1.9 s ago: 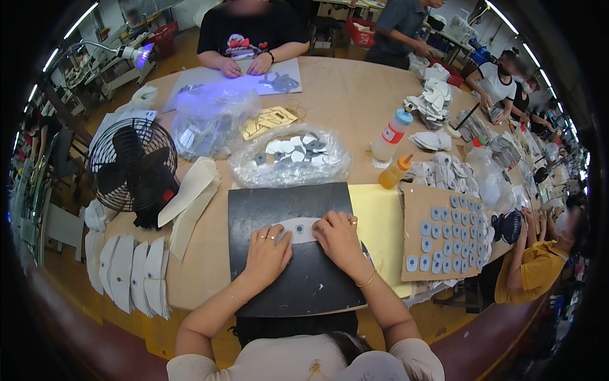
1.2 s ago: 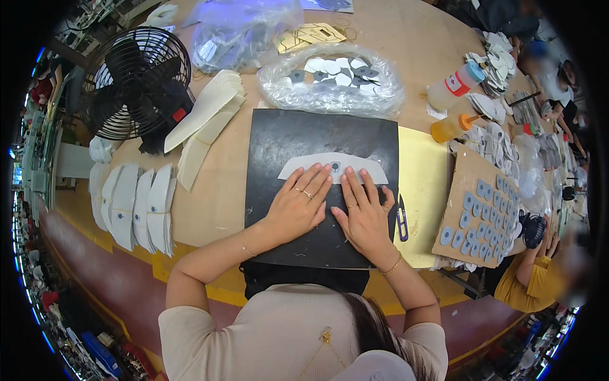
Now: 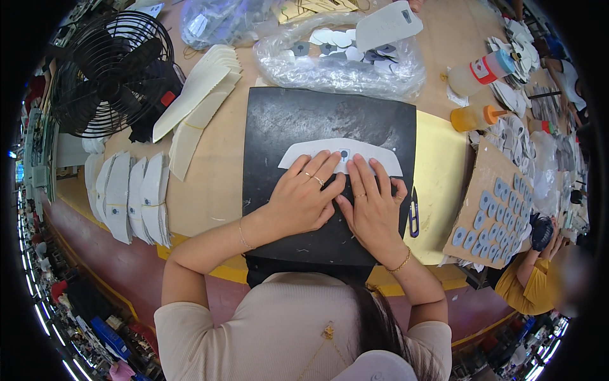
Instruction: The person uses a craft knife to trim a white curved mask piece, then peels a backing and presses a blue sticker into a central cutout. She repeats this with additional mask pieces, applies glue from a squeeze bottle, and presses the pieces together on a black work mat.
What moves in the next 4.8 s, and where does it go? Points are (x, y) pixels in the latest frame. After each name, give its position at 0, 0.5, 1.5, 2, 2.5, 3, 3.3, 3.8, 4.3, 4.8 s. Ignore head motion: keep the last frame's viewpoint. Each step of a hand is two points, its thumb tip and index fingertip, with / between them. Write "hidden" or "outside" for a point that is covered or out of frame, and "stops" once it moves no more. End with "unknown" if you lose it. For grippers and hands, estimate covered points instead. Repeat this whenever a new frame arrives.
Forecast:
white curved fabric piece with cutout: (388, 26) (388, 26) (414, 121) (336, 232) (332, 221) (332, 221) (339, 221) (341, 243) (327, 234) (327, 234)
left hand: (327, 197)/(341, 175) (350, 99)/(341, 66) (375, 112)/(389, 103) (320, 225)/(329, 211) (318, 210)/(315, 198) (324, 213)/(318, 210) (327, 223)/(321, 222) (316, 259)/(320, 254) (323, 178)/(331, 161) (323, 186)/(337, 164)
right hand: (340, 197)/(352, 164) (344, 180)/(353, 161) (404, 181)/(391, 153) (391, 231)/(393, 213) (330, 249)/(331, 229) (323, 250)/(332, 220) (323, 252)/(332, 222) (359, 249)/(364, 240) (357, 189)/(362, 164) (358, 186)/(353, 158)

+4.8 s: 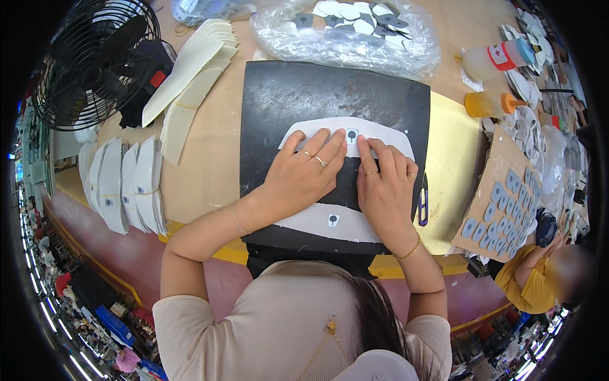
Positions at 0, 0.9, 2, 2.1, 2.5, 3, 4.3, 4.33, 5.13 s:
left hand: (327, 168)/(343, 145) (323, 170)/(338, 150) (323, 167)/(340, 145) (322, 168)/(339, 147) (321, 172)/(340, 151) (322, 173)/(338, 157) (328, 168)/(335, 159) (327, 167)/(334, 158) (293, 221)/(296, 211)
right hand: (365, 169)/(361, 139) (373, 160)/(365, 127) (374, 165)/(359, 132) (374, 172)/(360, 140) (377, 181)/(354, 147) (373, 178)/(363, 144) (365, 165)/(362, 133) (365, 163)/(363, 132) (361, 236)/(363, 228)

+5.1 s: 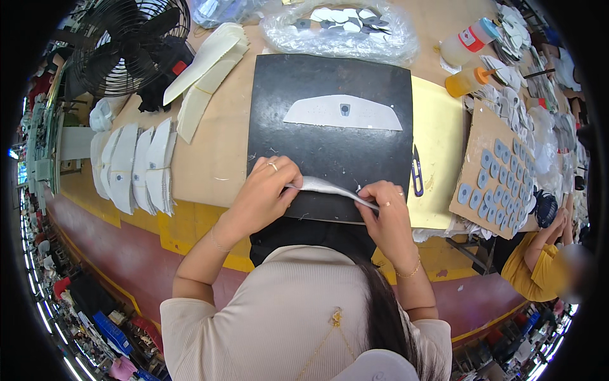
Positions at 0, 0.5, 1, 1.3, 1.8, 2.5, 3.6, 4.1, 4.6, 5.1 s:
white curved fabric piece with cutout: (329, 187) (321, 186) (312, 186) (307, 186) (316, 186) (322, 211) (316, 224) (312, 212) (312, 228) (302, 249)
white curved backing piece with blue sticker: hidden (334, 175) (339, 178) (346, 177) (344, 177) (343, 183) (353, 228) (346, 201) (345, 219) (338, 240)
left hand: (295, 192)/(298, 180) (283, 173)/(276, 147) (292, 176)/(291, 162) (298, 193)/(301, 181) (305, 200)/(311, 190) (307, 209)/(312, 207) (283, 217)/(275, 220) (297, 219)/(273, 226) (297, 237)/(293, 214) (319, 259)/(311, 248)
right hand: (360, 207)/(361, 195) (347, 208)/(349, 201) (309, 194)/(309, 184) (312, 191)/(314, 186) (318, 197)/(321, 196) (315, 217)/(333, 213) (372, 235)/(394, 230) (402, 207)/(377, 186) (338, 229)/(351, 219) (344, 242)/(370, 236)

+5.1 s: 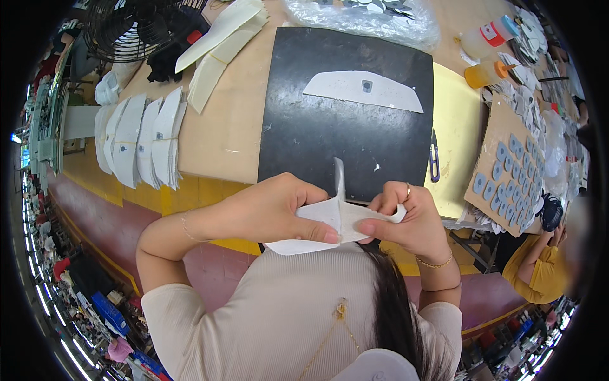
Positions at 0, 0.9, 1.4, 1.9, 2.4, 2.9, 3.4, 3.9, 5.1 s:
white curved fabric piece with cutout: (317, 227) (198, 196) (255, 242) (302, 234) (321, 185) stops
white curved backing piece with blue sticker: (356, 219) (460, 189) (363, 169) (337, 142) (349, 137) stops
glue squeeze bottle with red label and blue cap: (487, 37) (487, 37) (487, 37) (487, 37) (487, 37) (487, 37) hidden (492, 145) (485, 157)
left hand: (337, 238)/(326, 226) (204, 212)/(204, 190) (259, 257)/(245, 238) (299, 258)/(292, 240) (300, 178)/(304, 160) (303, 177)/(314, 147) (301, 144)/(290, 123) (310, 143)/(301, 123) (317, 169)/(328, 153)
right hand: (364, 221)/(390, 217) (460, 204)/(473, 197) (373, 157)/(369, 157) (376, 147)/(376, 131) (391, 150)/(407, 124) (483, 24)/(480, 13) unknown

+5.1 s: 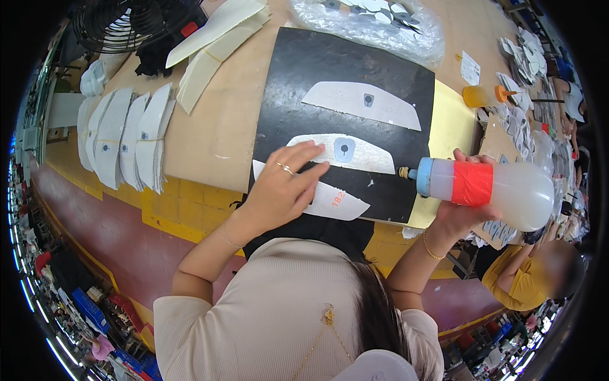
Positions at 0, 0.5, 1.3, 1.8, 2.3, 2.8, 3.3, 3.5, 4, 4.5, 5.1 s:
glue squeeze bottle with red label and blue cap: (482, 187) (478, 182) (469, 164) (462, 156) (459, 153) (423, 147) (433, 141) (442, 143) (420, 149) (431, 158) (393, 131)
left hand: (311, 181)/(323, 165) (327, 182)/(338, 162) (328, 185)/(335, 163) (320, 182)/(328, 161) (320, 183)/(328, 161) (328, 189)/(336, 167) (329, 189)/(338, 166) (328, 189)/(339, 167) (329, 190)/(339, 168) (330, 189)/(335, 171) (331, 189)/(334, 171)
right hand: (494, 218)/(485, 156) (483, 208)/(481, 156) (484, 181)/(475, 144) (489, 163)/(473, 138) (486, 159)/(470, 135) (397, 151)/(432, 128) (408, 140)/(444, 122) (425, 143)/(454, 123) (397, 155)/(432, 129) (430, 169)/(445, 133) (366, 141)/(399, 112)

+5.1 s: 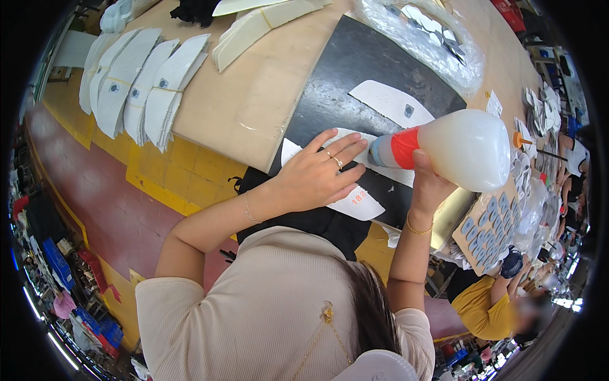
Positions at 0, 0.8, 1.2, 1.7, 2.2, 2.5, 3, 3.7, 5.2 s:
white curved fabric piece with cutout: (343, 197) (343, 197) (343, 197) (335, 190) (330, 188) (328, 188) (330, 188) (349, 200) (367, 163)
glue squeeze bottle with red label and blue cap: (440, 150) (455, 156) (478, 157) (535, 70) (506, 111) stops
left hand: (349, 186)/(357, 169) (348, 186)/(358, 170) (346, 186)/(356, 168) (329, 183)/(339, 170) (302, 194)/(316, 175) (298, 198)/(315, 180) (300, 191)/(313, 180) (328, 190)/(323, 187) (337, 145)/(333, 127)
right hand: (404, 149)/(437, 131) (432, 150)/(461, 139) (488, 173)/(490, 138) (546, 101)/(551, 79) (494, 106)/(495, 99) (486, 107)/(485, 83) (346, 215)/(350, 198) (376, 211)/(380, 212) (396, 175)/(409, 166)

